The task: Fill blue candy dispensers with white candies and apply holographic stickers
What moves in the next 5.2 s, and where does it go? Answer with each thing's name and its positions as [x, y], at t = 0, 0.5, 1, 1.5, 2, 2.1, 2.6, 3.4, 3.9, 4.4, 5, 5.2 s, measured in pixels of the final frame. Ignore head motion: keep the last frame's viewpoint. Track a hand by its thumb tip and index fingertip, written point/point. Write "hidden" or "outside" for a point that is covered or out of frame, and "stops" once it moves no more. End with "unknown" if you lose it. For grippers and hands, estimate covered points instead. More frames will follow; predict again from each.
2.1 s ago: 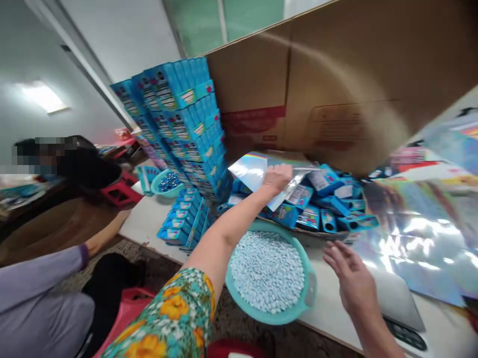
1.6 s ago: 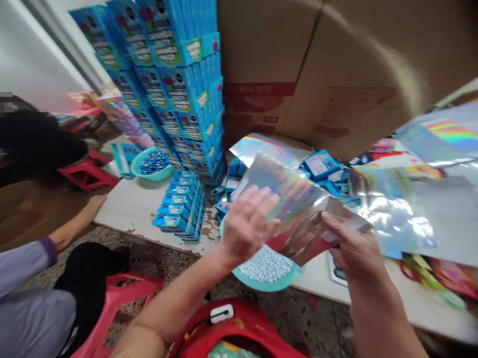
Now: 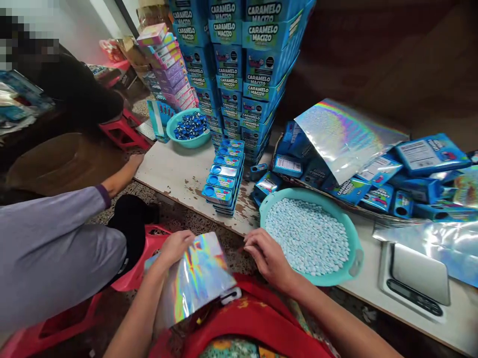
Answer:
holographic sticker sheet: [196, 280] [186, 187] [178, 181] [178, 181] [178, 181] [178, 181] [192, 190] [216, 240] [276, 247] [282, 245] [269, 229] [265, 231]
holographic sticker strip: hidden [200, 215] [199, 198] [207, 188] [213, 190] stops
left hand: [195, 237]/[195, 244] [184, 166]/[184, 163] [190, 196]/[191, 201] [201, 182]/[195, 191] [203, 185]/[206, 191] [201, 194]/[205, 179] [197, 179]/[195, 177] [217, 225]/[225, 226] [299, 227]/[297, 227] [309, 216]/[300, 221] [298, 208]/[296, 210] [315, 217]/[319, 206]
right hand: [248, 245]/[247, 250] [212, 205]/[212, 210] [204, 196]/[205, 199] [214, 186]/[214, 191] [218, 187]/[230, 187] [217, 186]/[230, 186] [218, 225]/[225, 220] [266, 230]/[266, 223] [312, 229]/[309, 232] [319, 224]/[316, 217] [326, 234]/[328, 238] [330, 231]/[334, 237]

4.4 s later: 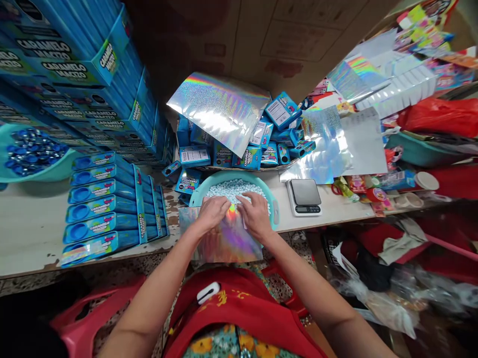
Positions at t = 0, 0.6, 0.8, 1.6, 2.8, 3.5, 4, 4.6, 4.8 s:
holographic sticker sheet: [224, 239] [211, 228] [208, 231] [208, 231] [204, 231] [181, 235] stops
holographic sticker strip: hidden [240, 212] [236, 212] [63, 241] [93, 229] stops
holographic sticker strip: hidden hidden hidden hidden hidden [214, 211] [64, 235] [63, 226] [81, 214]
left hand: [230, 202]/[226, 211] [221, 198]/[221, 200] [229, 208]/[230, 193] [22, 246]/[36, 240] [212, 199]/[213, 200] [216, 217]/[218, 205] outside [22, 233]/[38, 219] [54, 219]/[62, 214]
right hand: [239, 205]/[236, 199] [245, 215]/[248, 216] [243, 215]/[247, 219] [76, 232]/[83, 241] [217, 206]/[216, 197] [220, 219]/[226, 222] [31, 251]/[65, 251] [67, 219]/[81, 225] [89, 212]/[95, 216]

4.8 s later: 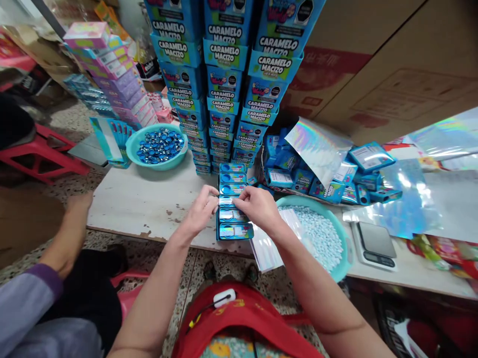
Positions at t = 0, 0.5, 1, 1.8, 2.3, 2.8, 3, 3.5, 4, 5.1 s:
holographic sticker sheet: [270, 244] [270, 244] [273, 244] [281, 241] [282, 244] [282, 240] stops
holographic sticker strip: hidden hidden hidden hidden hidden [323, 228] [283, 213] [225, 188] [230, 188] [230, 188]
left hand: [219, 200]/[219, 197] [206, 240]/[204, 220] [277, 213]/[273, 212] [281, 213]/[279, 216] [283, 213]/[282, 217] [328, 229]/[323, 235] [288, 216]/[287, 214] [224, 189]/[220, 188] [270, 239]/[274, 231] [327, 231]/[320, 226]
right hand: [239, 201]/[243, 205] [272, 198]/[270, 196] [287, 215]/[287, 205] [300, 227]/[296, 222] [297, 231]/[294, 224] [335, 225]/[334, 230] [298, 213]/[296, 214] [236, 186]/[241, 185] [291, 209]/[286, 205] [329, 227]/[328, 230]

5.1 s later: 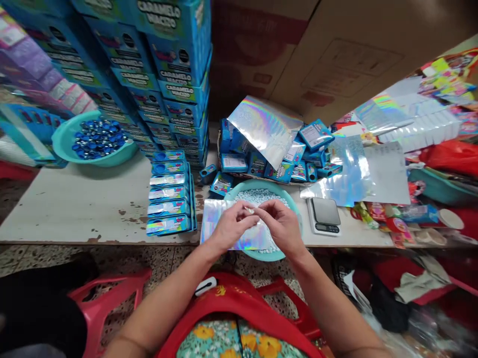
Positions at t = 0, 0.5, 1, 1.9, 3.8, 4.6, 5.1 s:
holographic sticker sheet: [239, 229] [239, 229] [239, 229] [234, 229] [224, 221] [224, 221] [236, 228]
tray of blue candy dispensers: [168, 192] [168, 192] [168, 192] [168, 192] [154, 200] [113, 217] [113, 217]
holographic sticker strip: [166, 226] [166, 226] [166, 226] [166, 226] [147, 237] hidden hidden
holographic sticker strip: [166, 208] [166, 208] [166, 208] [166, 208] [151, 218] hidden hidden
holographic sticker strip: [167, 193] [167, 193] [167, 193] [167, 193] [155, 200] hidden hidden
holographic sticker strip: [167, 180] [167, 180] [167, 180] [167, 180] [158, 185] hidden hidden
holographic sticker strip: [252, 209] [167, 168] [171, 168] [163, 167] [162, 173] hidden hidden
left hand: [257, 214]/[256, 209] [149, 167]/[145, 163] unknown
right hand: [258, 210]/[260, 212] [164, 164]/[166, 164] [174, 163]/[181, 161] [236, 216]/[232, 210] unknown

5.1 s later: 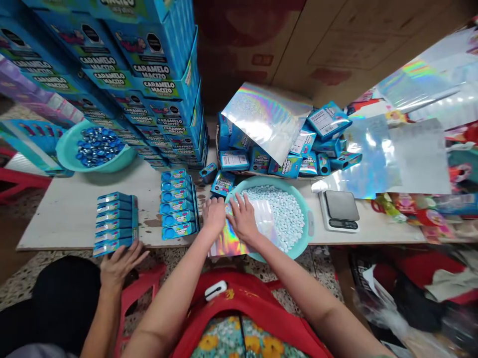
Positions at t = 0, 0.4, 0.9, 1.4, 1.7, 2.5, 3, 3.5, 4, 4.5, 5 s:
holographic sticker strip: hidden hidden hidden hidden [234, 210] [167, 238] [173, 233] [168, 232] [169, 235] [172, 233] [177, 230]
left hand: [229, 205]/[224, 198] [223, 207]/[223, 209] [223, 205]/[225, 205] [225, 205]/[226, 206] [225, 204]/[227, 205] [154, 240]/[147, 258] [161, 234]/[162, 244] [142, 236]/[141, 251] [153, 236]/[152, 249] [164, 234]/[163, 248] [150, 233]/[149, 215]
right hand: [227, 215]/[229, 200] [233, 222]/[232, 213] [234, 218]/[234, 211] [231, 220]/[231, 206] [237, 215]/[238, 217] [168, 236]/[169, 236] [176, 229]/[178, 233] [181, 228]/[181, 225] [168, 234]/[175, 242] [175, 224]/[188, 221] [184, 221]/[191, 215]

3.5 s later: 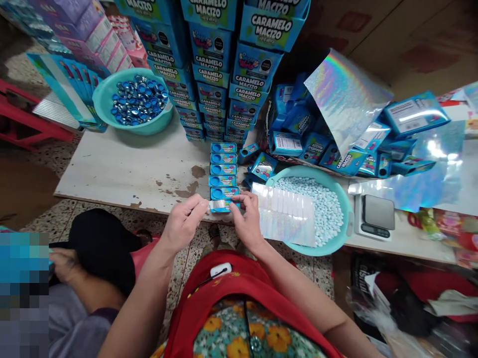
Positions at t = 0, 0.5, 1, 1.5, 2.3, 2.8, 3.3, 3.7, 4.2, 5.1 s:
holographic sticker sheet: [284, 215] [284, 215] [284, 215] [284, 215] [284, 213] [283, 218] [288, 216] [288, 216] [288, 216] [295, 217]
holographic sticker strip: hidden hidden hidden hidden hidden hidden [290, 203] [218, 193] stops
left hand: [208, 203]/[204, 218] [212, 206]/[208, 218] [208, 206]/[205, 219] [202, 202]/[196, 185] [267, 198]/[276, 185] [268, 188]/[266, 188] [298, 205]/[297, 196] [215, 196]/[216, 192] [207, 196]/[208, 193] [258, 192]/[258, 189]
right hand: [234, 203]/[233, 200] [228, 207]/[232, 216] [229, 198]/[240, 197] [238, 197]/[242, 192] [282, 190]/[283, 180] [274, 202]/[270, 193] [310, 205]/[309, 209] [231, 192]/[230, 193] [233, 188]/[236, 184] [269, 202]/[267, 197]

